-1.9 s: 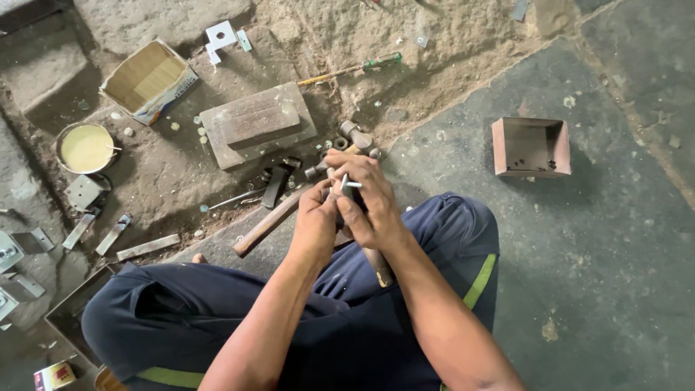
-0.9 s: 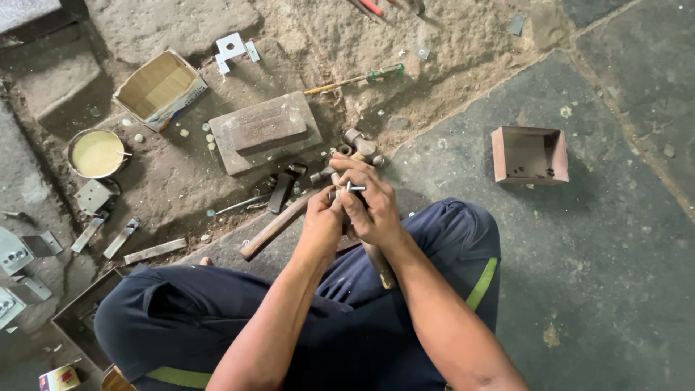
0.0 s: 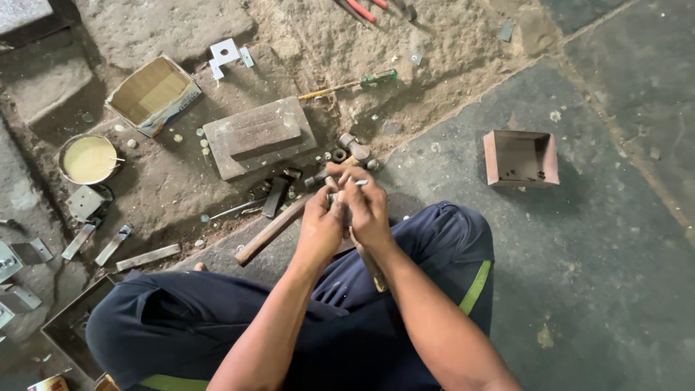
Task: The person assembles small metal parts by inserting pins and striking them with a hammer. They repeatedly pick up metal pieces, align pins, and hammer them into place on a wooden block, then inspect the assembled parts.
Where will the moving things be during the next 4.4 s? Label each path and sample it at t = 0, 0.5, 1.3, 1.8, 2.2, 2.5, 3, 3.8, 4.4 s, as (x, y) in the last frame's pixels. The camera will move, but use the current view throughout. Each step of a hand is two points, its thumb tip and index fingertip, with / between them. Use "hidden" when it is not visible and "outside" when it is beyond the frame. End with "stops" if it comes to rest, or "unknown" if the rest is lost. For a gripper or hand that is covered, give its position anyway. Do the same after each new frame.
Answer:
left hand: (345, 194)/(351, 198) (343, 192)/(349, 193) (337, 187)/(347, 196) (328, 188)/(341, 193) (330, 189)/(345, 194) (332, 190)/(346, 196) (331, 189)/(345, 197) (329, 193)/(344, 199) (326, 193)/(340, 201)
right hand: (349, 183)/(341, 183) (362, 170)/(351, 171) (364, 166)/(350, 173) (357, 172)/(346, 176) (361, 169)/(351, 167) (355, 177)/(359, 185) (360, 174)/(355, 175) (348, 181)/(351, 186) (349, 180)/(349, 186)

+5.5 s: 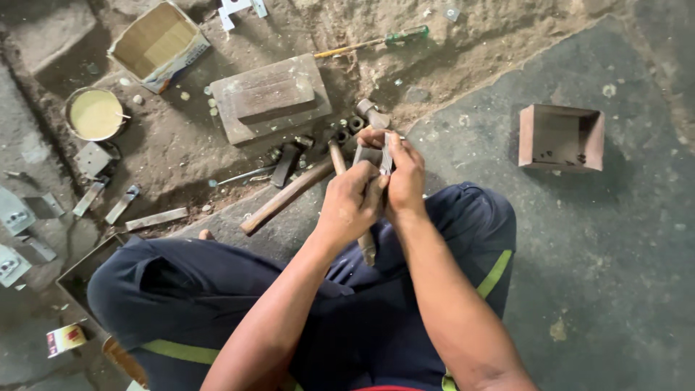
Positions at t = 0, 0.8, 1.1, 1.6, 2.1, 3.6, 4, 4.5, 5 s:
silver bracket assembly with tapered plate: (376, 161) (380, 168) (375, 169) (381, 163) (368, 167) (388, 166) (382, 186) (380, 193) (365, 165)
left hand: (383, 182)/(375, 183) (390, 191)/(381, 191) (376, 174)/(373, 180) (387, 181)/(381, 182) (369, 167)/(370, 172) (395, 195)/(385, 189) (367, 163)/(380, 170) (358, 173)/(372, 183) (334, 149)/(356, 163)
right hand: (398, 136)/(376, 137) (403, 142)/(382, 149) (390, 139)/(378, 141) (407, 136)/(389, 140) (375, 156)/(370, 148) (422, 141)/(395, 142) (399, 140)/(395, 153) (392, 147)/(387, 164) (407, 145)/(390, 138)

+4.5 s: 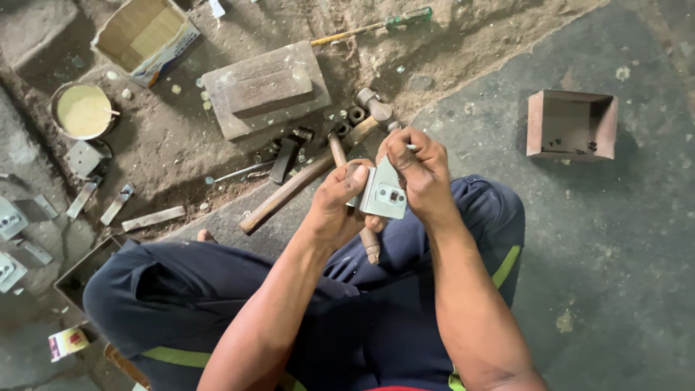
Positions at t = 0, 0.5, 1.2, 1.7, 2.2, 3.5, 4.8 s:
silver bracket assembly with tapered plate: (381, 191) (365, 162) (379, 155) (350, 139) (371, 153) (368, 157) (388, 164)
left hand: (358, 171)/(373, 180) (331, 146)/(355, 160) (347, 136)/(361, 141) (321, 124)/(332, 124) (344, 131)/(355, 142) (347, 138)/(350, 148) (339, 127)/(346, 125)
right hand: (393, 143)/(388, 160) (409, 140)/(391, 133) (407, 128)/(398, 133) (399, 130)/(373, 132) (400, 128)/(386, 121) (394, 130)/(388, 136) (405, 128)/(379, 132)

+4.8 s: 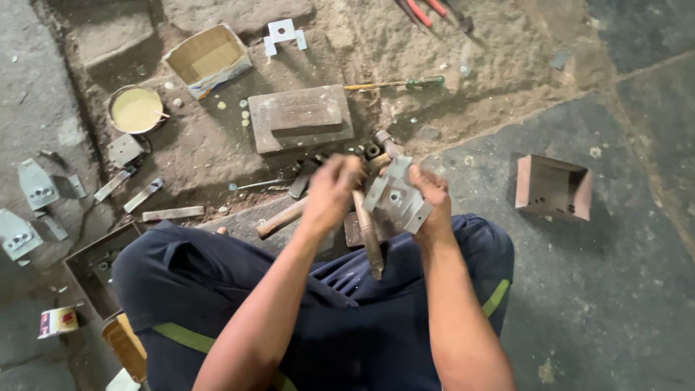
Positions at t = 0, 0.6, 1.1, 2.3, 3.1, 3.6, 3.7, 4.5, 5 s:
silver bracket assembly with tapered plate: (397, 197) (318, 158) (296, 151) (323, 156) (354, 194) (368, 182) (367, 183) (351, 191) (386, 183)
small ball-peen hammer with frayed wooden handle: (364, 219) (359, 211) (403, 216) (374, 257) stops
left hand: (360, 161)/(363, 163) (292, 136)/(324, 130) (248, 129)/(295, 121) (276, 136)/(323, 131) (347, 164)/(339, 175) (363, 166)/(347, 179) (365, 168)/(351, 179) (344, 162)/(333, 178) (368, 177)/(374, 188)
right hand: (414, 167)/(392, 170) (352, 217)/(368, 204) (390, 250)/(408, 205) (354, 218)/(381, 177) (348, 210)/(378, 159) (367, 196)/(385, 174) (367, 194)/(383, 175) (346, 212)/(355, 208) (414, 173)/(399, 170)

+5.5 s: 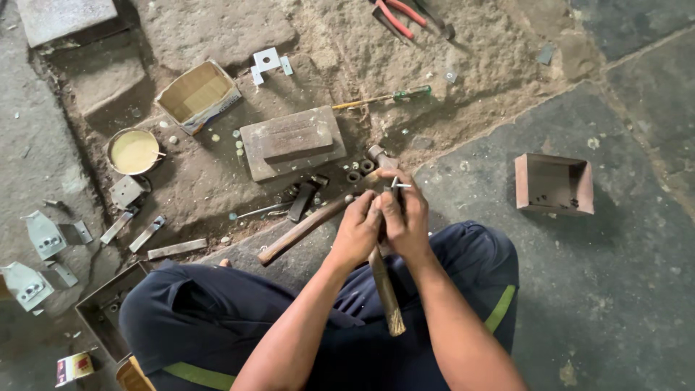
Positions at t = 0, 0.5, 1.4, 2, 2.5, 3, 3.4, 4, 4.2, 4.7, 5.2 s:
silver bracket assembly with tapered plate: (388, 195) (390, 205) (384, 198) (384, 216) (383, 222) (384, 222) (359, 192) (332, 182) (133, 176) outside outside
left hand: (381, 198)/(383, 201) (383, 206)/(379, 202) (383, 210)/(384, 212) (374, 198)/(390, 192) (366, 201)/(382, 212) (366, 200)/(382, 214) (329, 175)/(351, 184) (342, 197)/(314, 172) (160, 202)/(134, 183) (12, 360)/outside outside
right hand: (388, 192)/(386, 175) (401, 188)/(394, 175) (399, 188)/(386, 182) (394, 174)/(382, 187) (382, 186)/(375, 191) (383, 184)/(376, 189) (381, 193)/(371, 192) (392, 189)/(386, 186) (398, 186)/(396, 185) (396, 190)/(394, 189) (391, 187)/(390, 184)

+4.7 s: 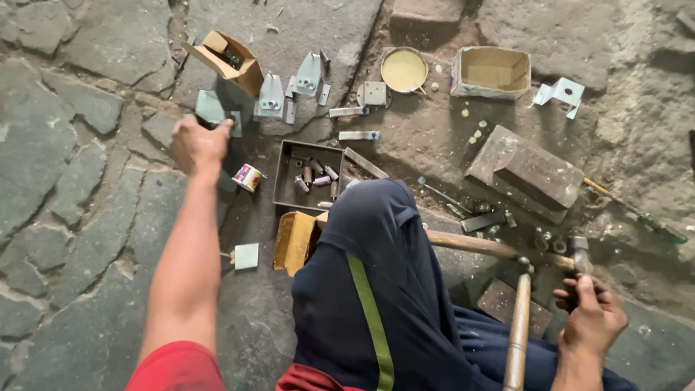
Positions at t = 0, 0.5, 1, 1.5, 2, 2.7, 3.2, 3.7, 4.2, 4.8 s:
silver bracket assembly with tapered plate: (215, 112) (229, 91) (283, 18) (294, 39) (300, 28) hidden hidden hidden hidden hidden
narrow rusty rectangular block: (535, 179) (535, 179) (535, 179) (535, 179) (535, 179) (535, 179) (535, 179) (526, 168) (467, 142) (473, 132)
small square metal plate with hole: outside outside outside outside outside outside outside outside outside (642, 212)
left hand: (229, 123)/(202, 127) (243, 96)/(221, 93) (294, 29)/(272, 36) (300, 55)/(270, 25) (316, 50)/(288, 14) (541, 117)/(547, 93) (585, 116)/(594, 97) (504, 184)/(521, 154) (460, 155)/(455, 139) (478, 150)/(468, 126)
right hand: (586, 279)/(581, 276) (578, 271)/(575, 268) (582, 268)/(577, 267) (572, 260)/(568, 260) (564, 265)/(561, 262) (569, 260)/(563, 255) (586, 260)/(574, 254) (656, 277)/(647, 274) (694, 249)/outside (642, 220)/(657, 200)

